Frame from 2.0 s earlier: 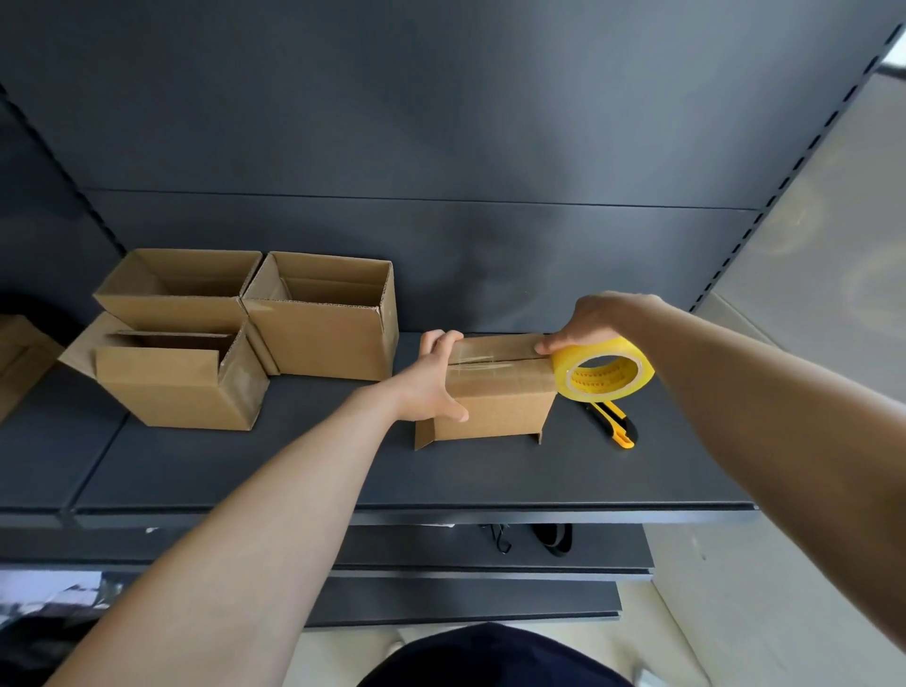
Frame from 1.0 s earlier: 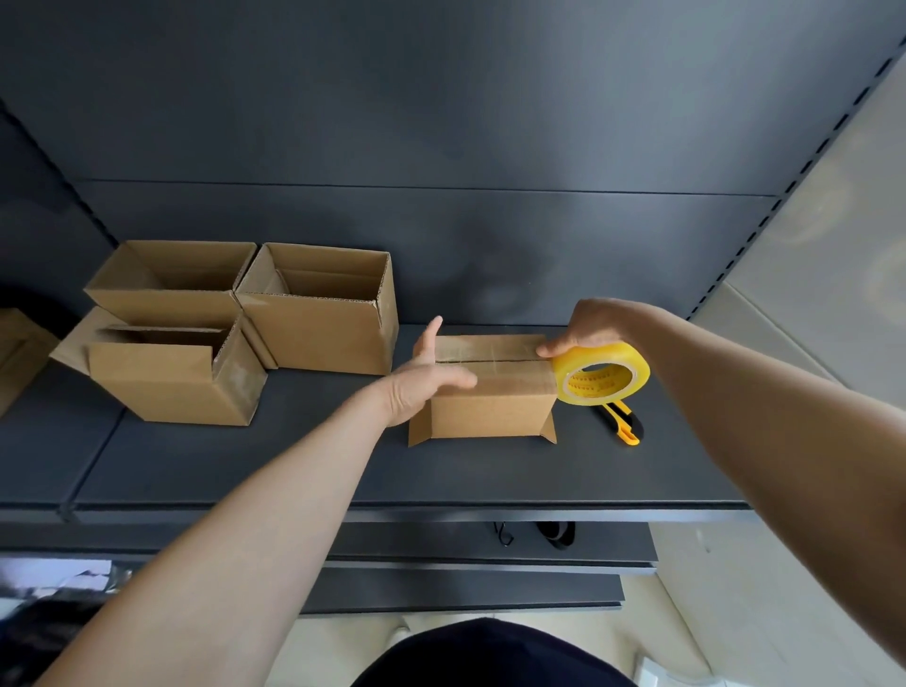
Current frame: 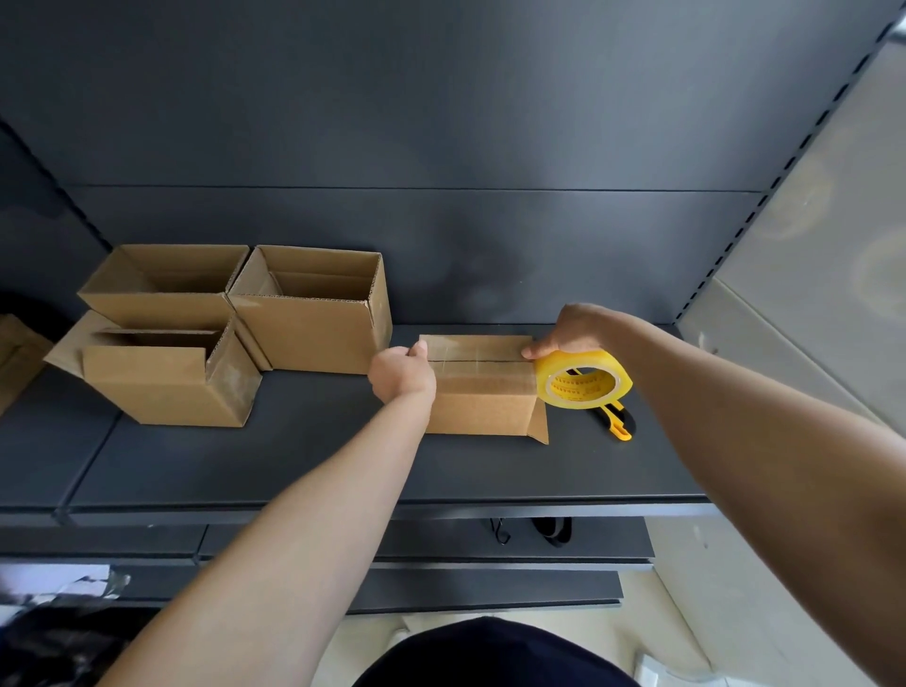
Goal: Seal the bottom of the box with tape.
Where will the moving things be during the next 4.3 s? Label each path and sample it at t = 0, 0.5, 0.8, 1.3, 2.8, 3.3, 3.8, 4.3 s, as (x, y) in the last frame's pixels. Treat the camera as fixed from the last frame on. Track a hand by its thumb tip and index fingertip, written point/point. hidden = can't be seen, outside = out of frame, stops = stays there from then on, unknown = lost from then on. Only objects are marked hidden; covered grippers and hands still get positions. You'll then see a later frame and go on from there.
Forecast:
small brown cardboard box: (478, 385) (481, 387) (489, 388) (475, 383) (477, 339) (478, 339) (477, 338) (465, 327)
yellow tape roll: (583, 380) (584, 385) (587, 387) (587, 377) (532, 420) (508, 432) (496, 431) (479, 421)
left hand: (416, 343)/(422, 368) (414, 353)/(419, 352) (484, 351)/(443, 306) (501, 412)/(517, 327) (494, 359)/(484, 302) (501, 347)/(487, 297) (496, 340)/(487, 297) (476, 381)/(456, 387)
right hand: (518, 355)/(561, 350) (521, 359)/(561, 352) (526, 359)/(567, 353) (542, 325)/(581, 352) (500, 353)/(517, 364) (475, 394)/(502, 400) (471, 388)/(486, 404) (483, 389)/(464, 393)

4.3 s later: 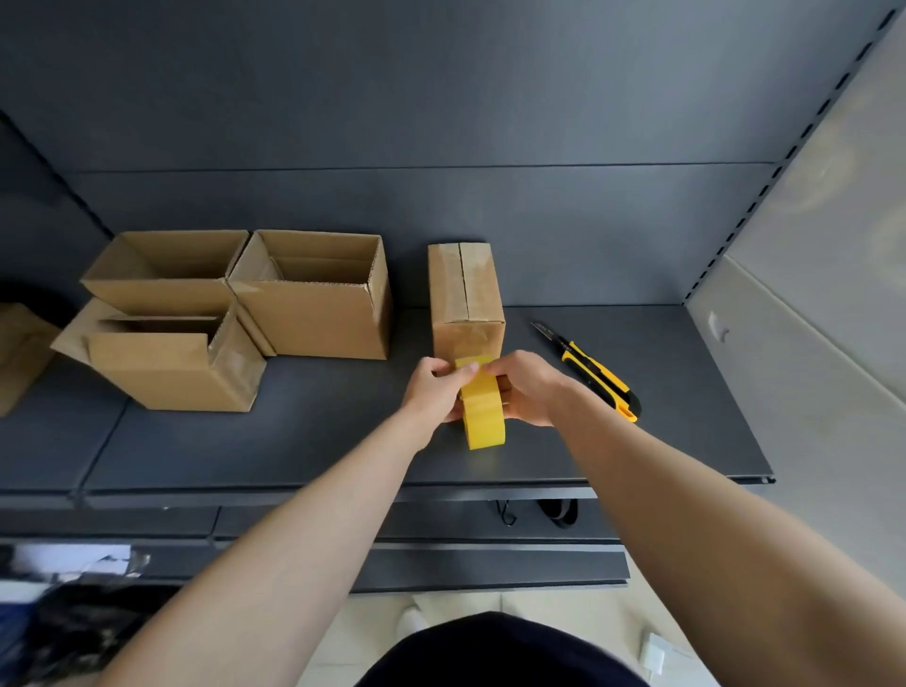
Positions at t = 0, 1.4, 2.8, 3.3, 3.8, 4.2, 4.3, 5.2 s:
yellow tape roll: (481, 404) (485, 397) (491, 416) (568, 423) (606, 432) (603, 422) (601, 419) (594, 415)
yellow and black utility knife: (592, 371) (541, 353) (575, 383) (565, 372) stops
left hand: (478, 364)/(458, 370) (475, 345)/(462, 348) (489, 370)/(489, 370) (557, 376)/(559, 377) (585, 393)/(567, 388) (532, 385)/(537, 377) (517, 355)/(526, 353) (478, 348)/(430, 317)
right hand: (484, 372)/(465, 376) (567, 371)/(556, 348) (583, 399)/(582, 371) (569, 396)/(565, 393) (606, 396)/(609, 396) (619, 387)/(611, 379) (613, 385)/(608, 379) (472, 242)/(486, 239)

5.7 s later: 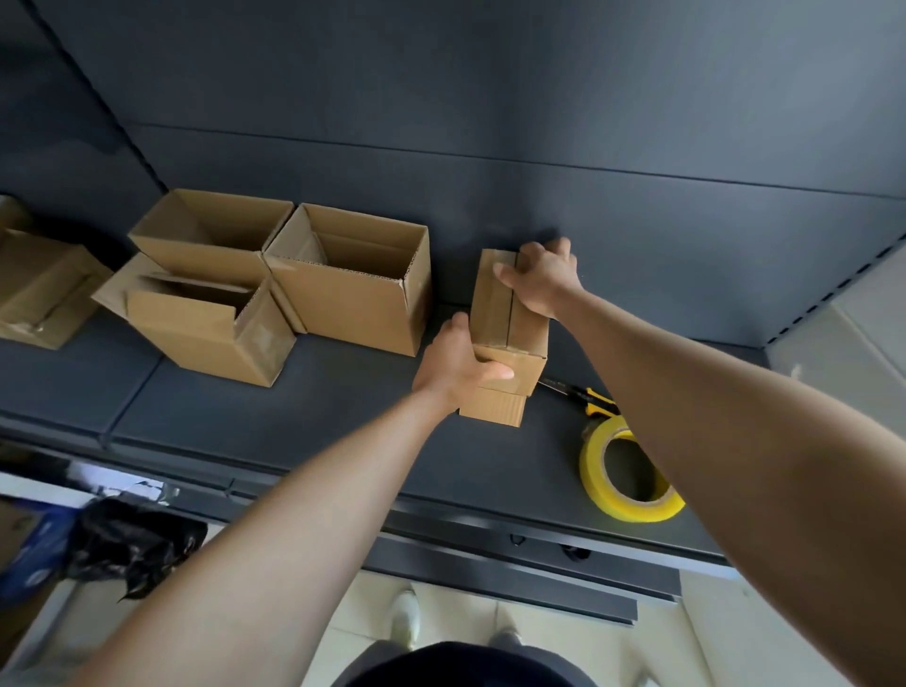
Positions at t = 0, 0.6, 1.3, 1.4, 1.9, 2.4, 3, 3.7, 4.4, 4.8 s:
small brown cardboard box: (507, 333) (497, 337) (507, 350) (506, 353) (547, 321) (543, 329) (442, 378) (420, 369) (314, 344) (303, 357)
left hand: (518, 371)/(478, 336) (452, 361)/(440, 352) (464, 314)/(442, 336) (461, 318)/(439, 335) (488, 310)/(480, 300) (492, 331)/(490, 348) (375, 402)/(371, 373) (312, 382)/(338, 380) (251, 351)/(249, 352) (256, 339)/(256, 347)
right hand: (498, 258)/(524, 247) (517, 270)/(549, 272) (540, 306)/(566, 316) (546, 309)/(570, 324) (640, 258)/(631, 301) (623, 327)/(615, 339) (525, 335)/(491, 393) (505, 339)/(480, 389) (342, 353)/(356, 353) (339, 322)/(357, 304)

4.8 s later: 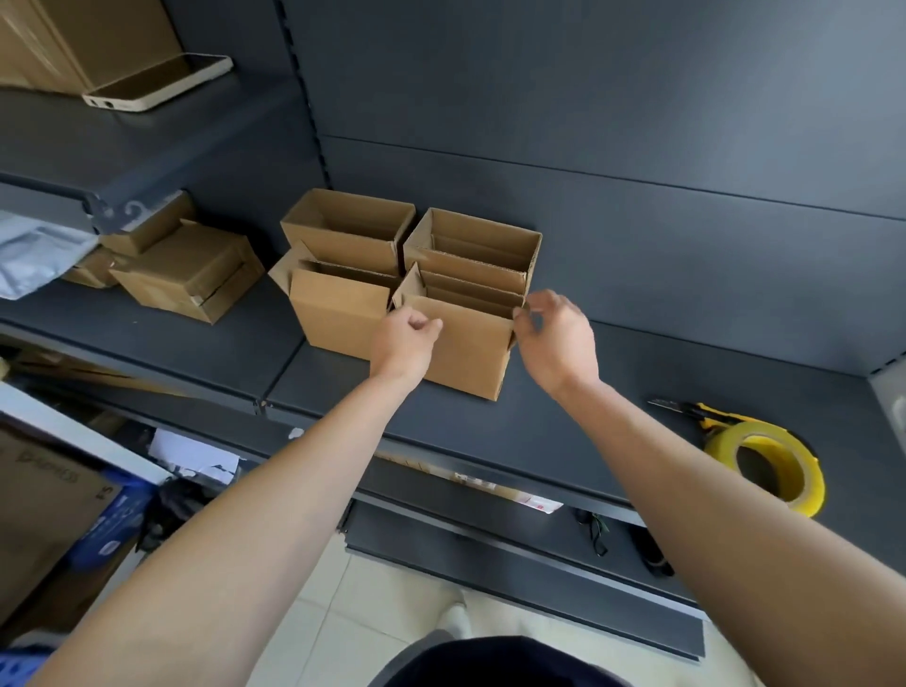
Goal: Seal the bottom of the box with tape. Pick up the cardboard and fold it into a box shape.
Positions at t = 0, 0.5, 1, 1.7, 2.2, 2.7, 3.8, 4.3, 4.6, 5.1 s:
folding brown cardboard carton: hidden outside outside outside outside outside outside outside (504, 617) (624, 460)
left hand: (436, 319)/(432, 327) (319, 422)/(304, 388) outside outside outside outside outside outside/(119, 671) (400, 623)/(381, 569) (557, 443)/(534, 434)
right hand: (524, 307)/(529, 295) (401, 380)/(390, 339) outside outside outside outside outside outside outside (730, 503)/(748, 525)

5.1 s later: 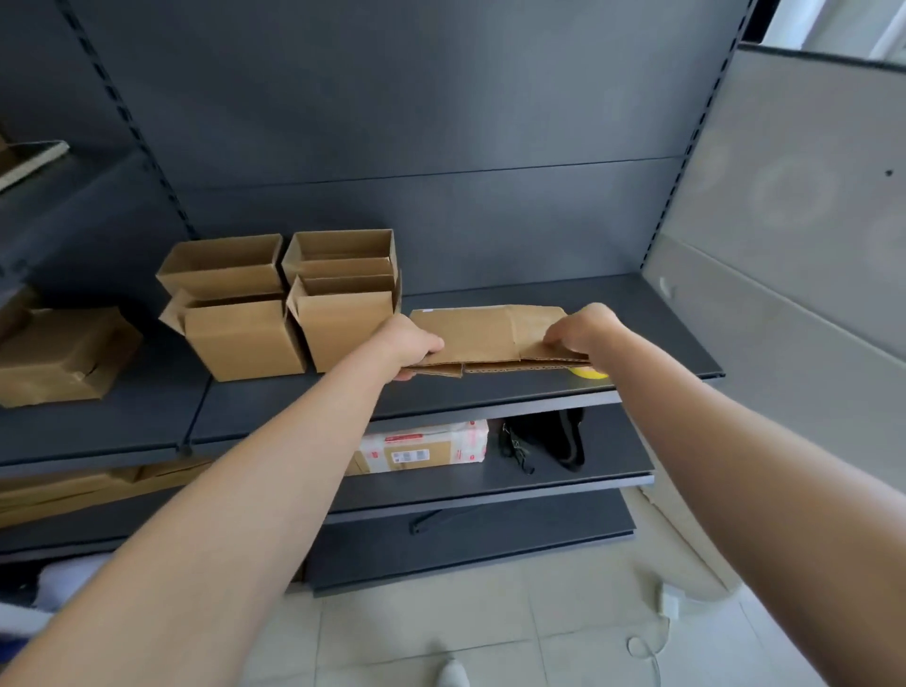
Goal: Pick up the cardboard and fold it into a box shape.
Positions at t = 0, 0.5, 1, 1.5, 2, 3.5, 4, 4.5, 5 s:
folding brown cardboard carton: (488, 339) (503, 309) (503, 308) (495, 318) (490, 312) (498, 308) (498, 309) (499, 307) (507, 306)
left hand: (442, 342)/(427, 347) (458, 304)/(448, 312) (502, 259)/(451, 294) (485, 267)/(440, 287) (469, 264)/(430, 281) (449, 283)/(449, 267) (462, 274)/(448, 252) (465, 270)/(447, 249) (482, 271)/(443, 244)
right hand: (553, 335)/(566, 343) (557, 287)/(561, 298) (548, 269)/(564, 282) (517, 241)/(539, 274) (516, 253)/(544, 268) (526, 237)/(536, 260) (509, 245)/(525, 263) (509, 239)/(531, 258) (508, 240)/(528, 256)

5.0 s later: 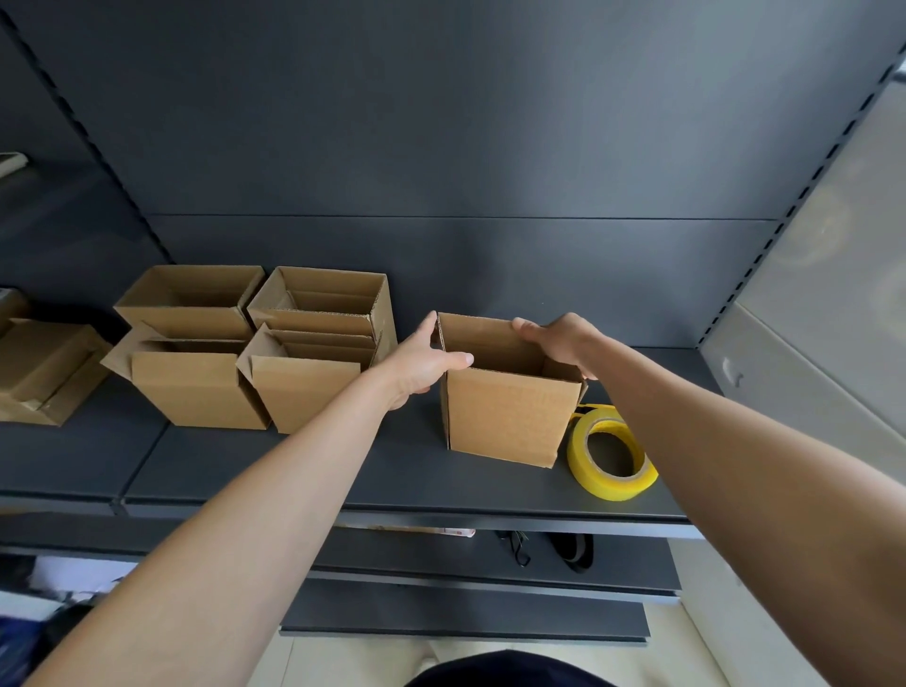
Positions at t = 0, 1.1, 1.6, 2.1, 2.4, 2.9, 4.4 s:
left hand: (470, 359)/(433, 311) (469, 364)/(454, 315) (471, 364)/(455, 318) (465, 368)/(460, 321) (468, 367)/(461, 325) (480, 349)/(463, 349) (497, 382)/(481, 353)
right hand: (514, 318)/(543, 334) (536, 311)/(559, 337) (530, 313)/(552, 342) (538, 311)/(559, 339) (535, 317)/(557, 341) (536, 315)/(557, 341) (548, 370)/(541, 361)

